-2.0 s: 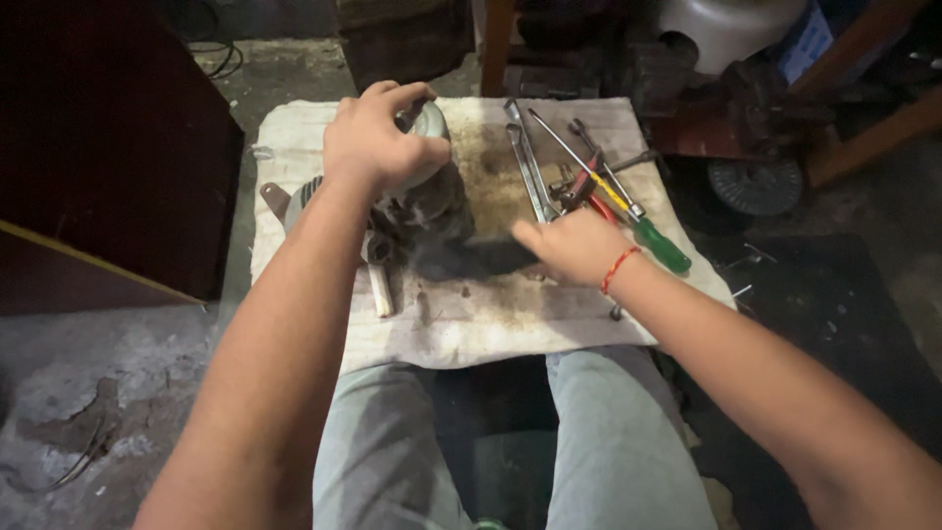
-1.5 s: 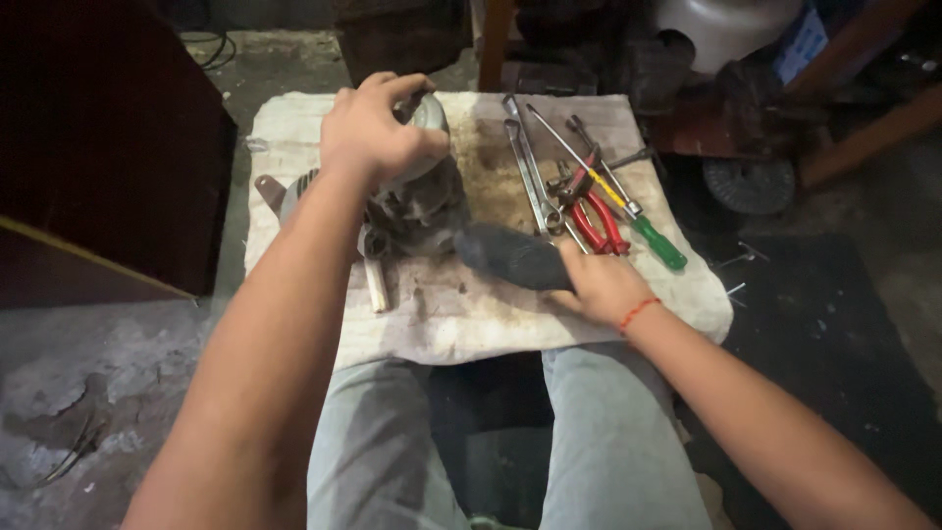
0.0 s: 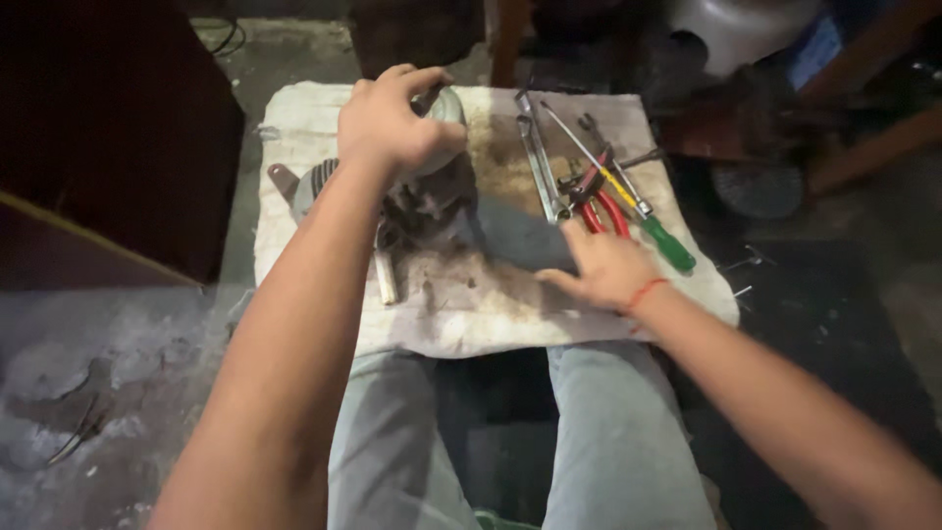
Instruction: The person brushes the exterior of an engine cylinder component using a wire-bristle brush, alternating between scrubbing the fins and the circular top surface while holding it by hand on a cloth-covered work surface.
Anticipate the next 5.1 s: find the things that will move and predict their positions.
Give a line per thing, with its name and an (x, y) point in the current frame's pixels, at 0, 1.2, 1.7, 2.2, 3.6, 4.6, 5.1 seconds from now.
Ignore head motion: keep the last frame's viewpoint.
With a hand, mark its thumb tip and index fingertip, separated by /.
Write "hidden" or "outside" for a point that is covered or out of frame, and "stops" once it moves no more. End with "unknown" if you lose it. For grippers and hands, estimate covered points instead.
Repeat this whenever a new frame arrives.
black wire brush: (542, 246) (588, 212) (549, 192) (556, 196) (531, 213) (497, 186) (525, 266)
left hand: (453, 137)/(440, 73) (457, 143)/(459, 86) (494, 129)/(491, 60) (481, 122)/(474, 112) (467, 98)/(447, 68) (471, 119)/(430, 76) (472, 133)/(429, 81)
right hand: (541, 275)/(570, 232) (602, 224)/(600, 247) (581, 198)/(572, 251) (586, 211)/(581, 249) (541, 236)/(523, 247) (475, 196)/(495, 211) (555, 304)/(555, 237)

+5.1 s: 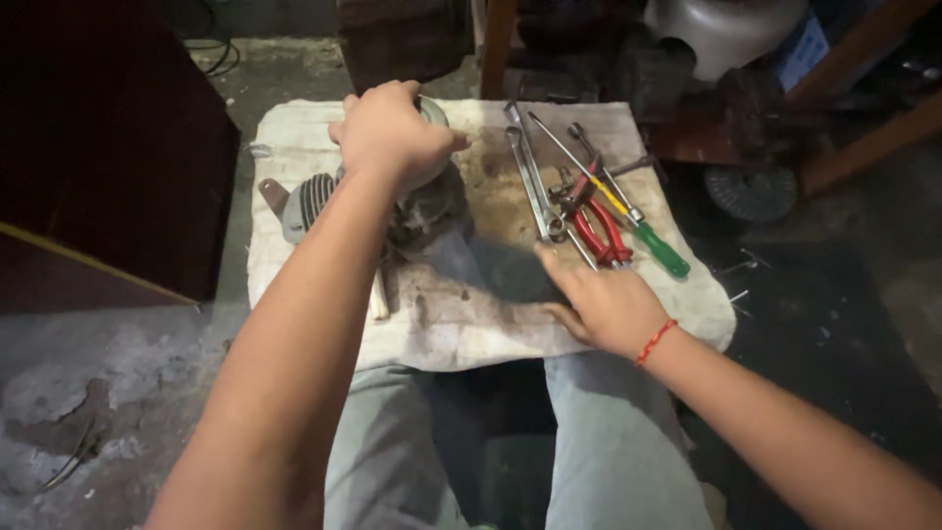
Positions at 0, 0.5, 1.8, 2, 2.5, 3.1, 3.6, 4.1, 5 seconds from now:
black wire brush: (518, 275) (507, 260) (478, 266) (516, 262) (513, 259) (566, 248) (429, 250) (454, 260) (432, 253)
left hand: (462, 145)/(419, 95) (456, 145)/(428, 115) (452, 146)/(433, 105) (453, 147)/(435, 107) (459, 142)/(440, 107) (455, 140)/(435, 102) (460, 139)/(437, 92) (457, 137)/(436, 95) (456, 137)/(442, 102)
right hand: (549, 313)/(547, 246) (535, 284)/(515, 225) (508, 290)/(487, 231) (546, 287)/(529, 227) (547, 283)/(527, 224) (581, 276)/(576, 216) (443, 286)/(441, 213) (474, 296)/(477, 224) (435, 289)/(440, 220)

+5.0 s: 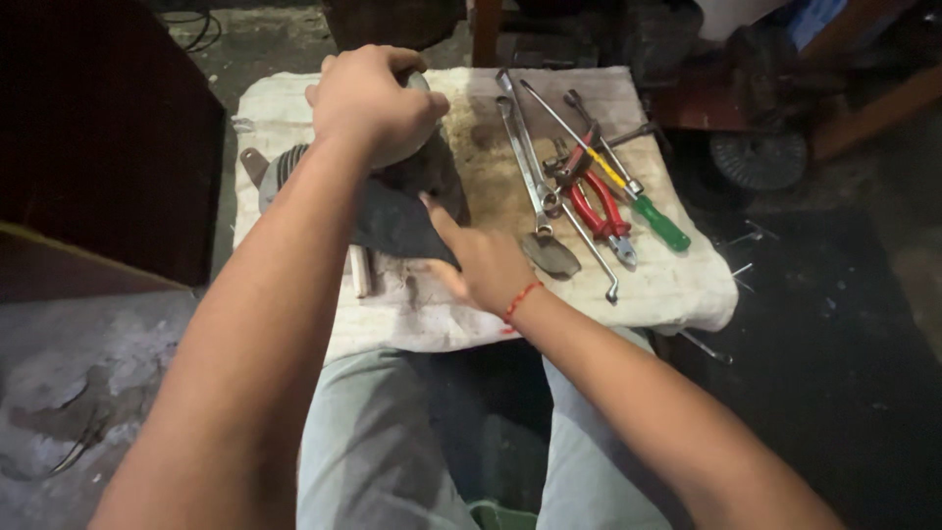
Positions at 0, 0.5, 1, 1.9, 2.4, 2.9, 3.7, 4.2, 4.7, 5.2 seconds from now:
black wire brush: (417, 233) (432, 269) (451, 263) (451, 263) (364, 267) (284, 185) (383, 316) (356, 283) (337, 222) (269, 210)
small engine with finned cylinder: (397, 172) (388, 178) (384, 179) (379, 175) (385, 180) (395, 175) (386, 183) (397, 169) (368, 157) (368, 157)
left hand: (435, 108)/(420, 71) (433, 110)/(416, 74) (436, 110)/(415, 68) (433, 106)/(409, 64) (432, 114)/(414, 80) (441, 111)/(422, 76) (429, 105)/(410, 79) (447, 95)/(427, 63) (312, 137)/(221, 88) (286, 210)/(260, 182)
right hand: (421, 270)/(423, 197) (487, 269)/(448, 227) (490, 284)/(466, 230) (487, 284)/(468, 252) (345, 282)/(393, 201) (289, 263)/(308, 206) (394, 337)/(397, 314) (370, 345)/(366, 278) (371, 279)/(360, 212) (297, 191)/(313, 194)

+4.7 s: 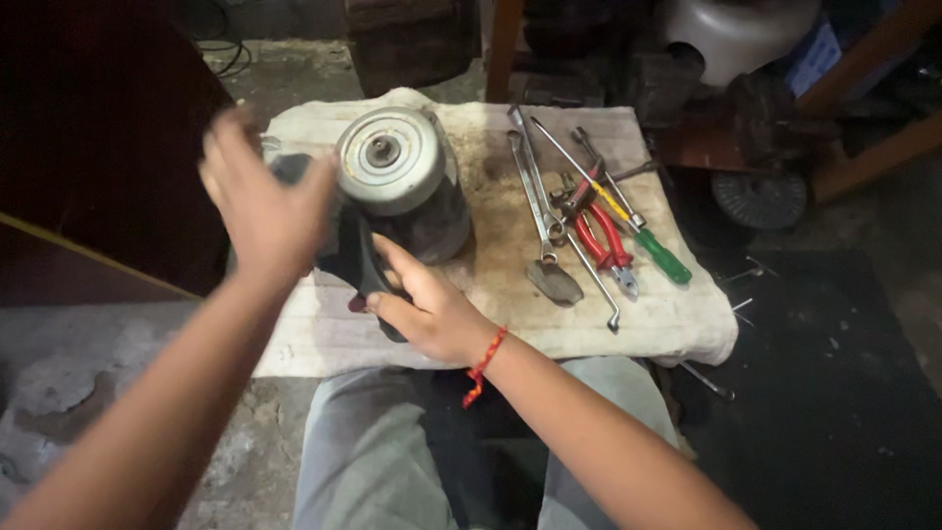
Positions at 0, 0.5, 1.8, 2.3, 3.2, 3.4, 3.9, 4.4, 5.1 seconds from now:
black wire brush: (347, 247) (286, 233) (308, 182) (319, 149) (328, 146) (341, 130) (310, 205) (335, 150) (331, 129)
small engine with finned cylinder: (400, 199) (400, 199) (375, 206) (372, 203) (385, 193) (392, 197) (390, 197) stops
left hand: (330, 168)/(250, 122) (301, 234)/(279, 206) (334, 222)/(285, 145) (327, 193)/(294, 126) (340, 201)/(298, 113) (354, 182)/(317, 98) (321, 271)/(278, 177) (345, 205)/(312, 114) (335, 201)/(297, 149)
right hand: (377, 302)/(370, 238) (313, 218)/(327, 221) (349, 180)/(354, 117) (354, 195)/(346, 132) (374, 180)/(377, 102) (381, 184)/(376, 106) (373, 179)/(368, 108) (370, 188)/(361, 115) (366, 208)/(350, 134)

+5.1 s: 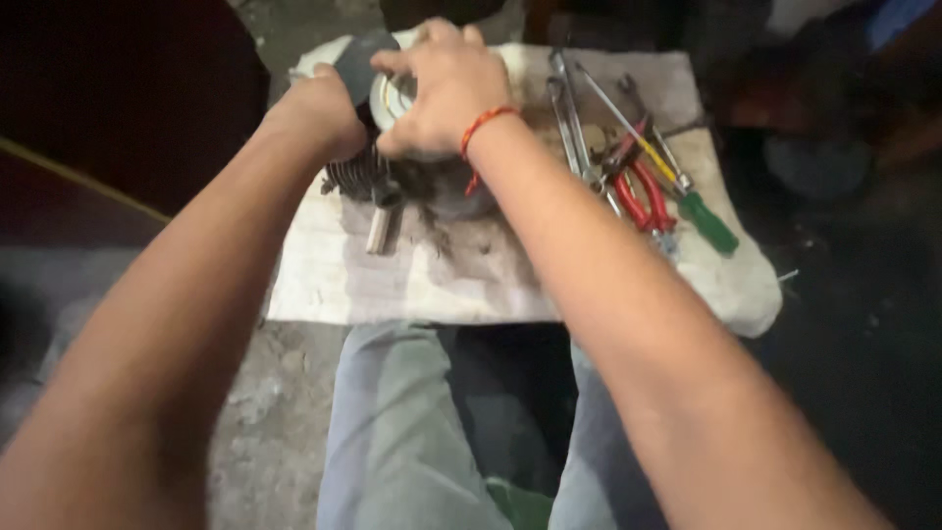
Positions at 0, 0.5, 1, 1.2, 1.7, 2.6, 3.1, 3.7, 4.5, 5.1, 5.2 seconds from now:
black wire brush: (353, 77) (332, 136) (336, 116) (323, 141) (340, 83) (336, 84) (258, 189) (284, 174) (296, 244) (334, 261) (339, 253)
left hand: (355, 158)/(315, 97) (335, 201)/(277, 121) (362, 191)/(287, 115) (337, 213)/(268, 138) (357, 151)/(303, 100) (345, 138)/(301, 98) (307, 237)/(250, 184) (318, 198)/(250, 150) (320, 286)/(251, 209) (365, 275)/(355, 269) (371, 265)/(363, 257)
right hand: (388, 168)/(374, 82) (388, 153)/(381, 66) (384, 141)/(385, 61) (384, 145)/(381, 63) (382, 138)/(372, 56) (388, 139)/(382, 64) (447, 146)/(434, 53) (430, 133)/(434, 59) stops

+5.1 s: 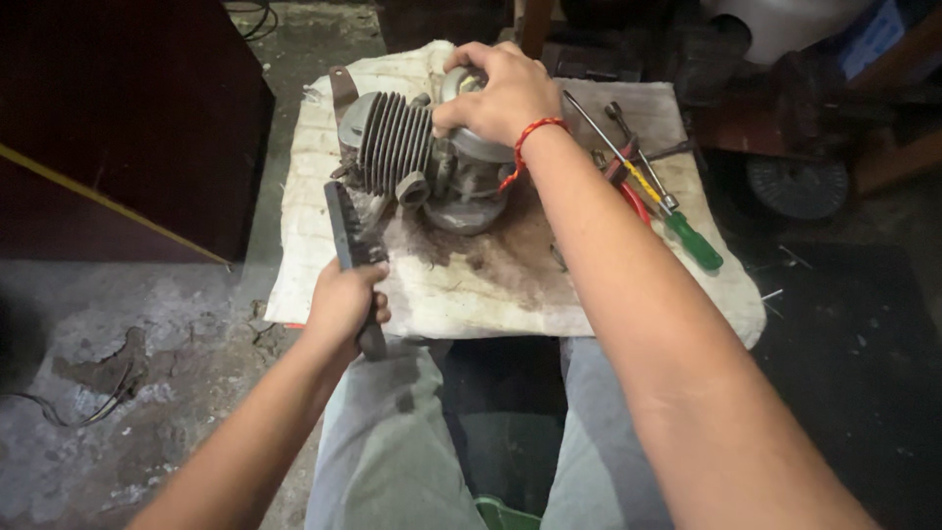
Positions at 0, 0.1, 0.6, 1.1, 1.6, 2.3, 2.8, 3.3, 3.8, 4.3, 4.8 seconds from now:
black wire brush: (353, 258) (359, 249) (361, 266) (365, 232) (355, 209) (342, 282) (390, 201) (388, 167) (410, 67) (385, 134) (414, 76)
small engine with finned cylinder: (427, 152) (429, 149) (423, 146) (421, 135) (436, 140) (426, 144) (433, 142) (444, 142) (440, 148) (440, 145) (439, 153)
left hand: (383, 270)/(373, 265) (389, 260)/(381, 254) (382, 272)/(398, 277) (384, 241)/(390, 241) (366, 256)/(312, 185) (347, 318)/(318, 249) (403, 185)/(406, 189) (382, 245)/(353, 146) (401, 105)/(376, 36) (377, 190)/(346, 109) (406, 118)/(378, 43)

